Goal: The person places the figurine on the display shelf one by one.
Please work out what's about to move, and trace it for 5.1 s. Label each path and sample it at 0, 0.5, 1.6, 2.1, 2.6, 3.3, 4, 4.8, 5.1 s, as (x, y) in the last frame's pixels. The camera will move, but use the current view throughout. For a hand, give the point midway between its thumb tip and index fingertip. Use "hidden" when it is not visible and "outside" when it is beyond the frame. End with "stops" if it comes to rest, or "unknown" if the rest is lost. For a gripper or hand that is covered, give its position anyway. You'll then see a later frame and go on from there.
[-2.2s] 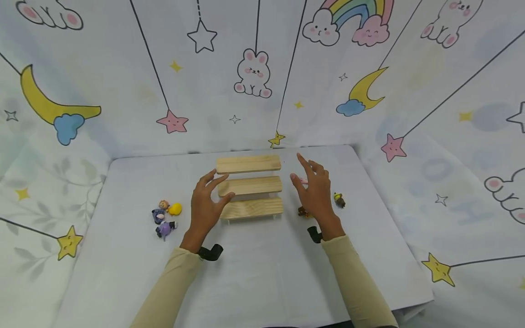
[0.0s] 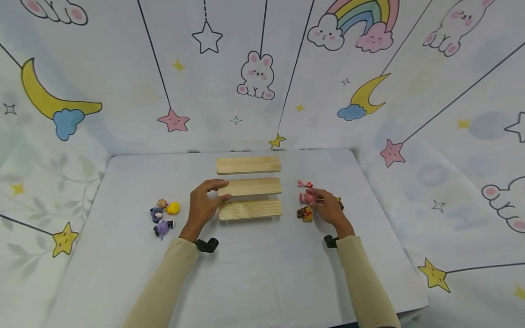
pink figurine with green and white top: (307, 198) (305, 193) (304, 192) (302, 181) (296, 164) (277, 156) (274, 158) stops
right hand: (311, 198) (310, 196) (304, 191) (303, 180) (297, 162) (278, 153) (275, 155) (297, 156) (303, 164)

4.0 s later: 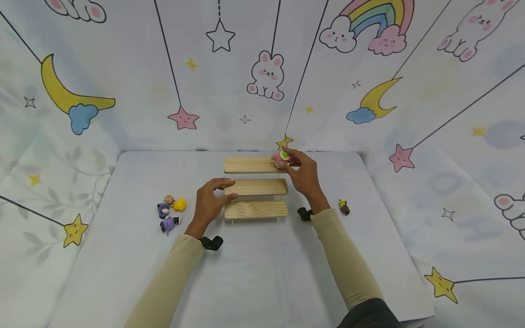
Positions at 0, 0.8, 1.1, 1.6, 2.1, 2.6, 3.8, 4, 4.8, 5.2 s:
small pink Piglet figurine: (309, 186) (309, 186) (309, 186) (309, 186) (309, 185) (311, 186) (306, 175) (304, 176) (285, 182) (281, 183)
right hand: (283, 156) (304, 158) (310, 166) (313, 175) (314, 181) (314, 185) (307, 177) (303, 178) (285, 182) (282, 184)

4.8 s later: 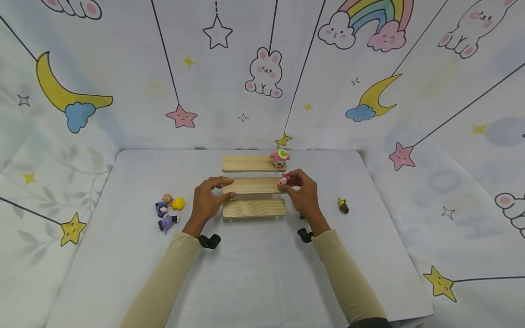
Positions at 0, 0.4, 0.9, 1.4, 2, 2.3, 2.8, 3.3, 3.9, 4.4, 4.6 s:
dark brown animal figurine: (304, 214) (304, 214) (304, 214) (304, 214) (304, 214) (304, 214) (305, 214) (305, 213) (304, 205) (294, 202) (289, 202)
right hand: (283, 181) (280, 182) (280, 182) (295, 183) (308, 198) (308, 206) (307, 212) (306, 211) (304, 205) (295, 199) (290, 200)

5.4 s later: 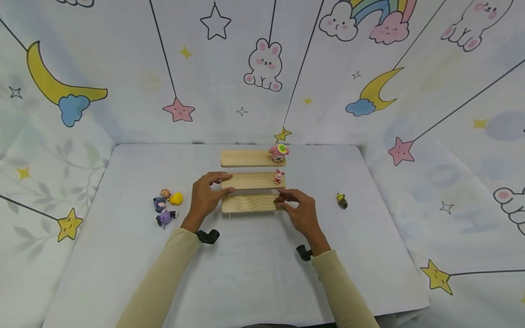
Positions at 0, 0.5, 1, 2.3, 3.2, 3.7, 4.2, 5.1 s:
Winnie the Pooh figurine: hidden hidden hidden (310, 208) (308, 194) (306, 170) (297, 150) (262, 145)
right hand: (279, 198) (281, 197) (294, 193) (312, 206) (309, 195) (308, 169) (297, 149) (262, 145)

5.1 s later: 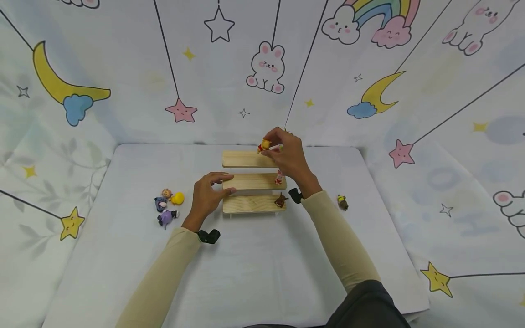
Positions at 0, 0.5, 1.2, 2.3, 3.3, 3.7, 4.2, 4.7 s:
right hand: (264, 146) (258, 154) (259, 150) (328, 167) (348, 197) (343, 200) (340, 199) (336, 202)

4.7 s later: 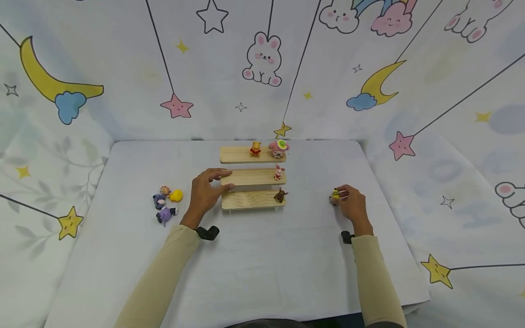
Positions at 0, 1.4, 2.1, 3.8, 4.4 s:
green and brown figurine: (335, 197) (295, 162) (262, 166) (257, 172) (257, 173)
right hand: (336, 196) (295, 160) (261, 167) (256, 171) (255, 174)

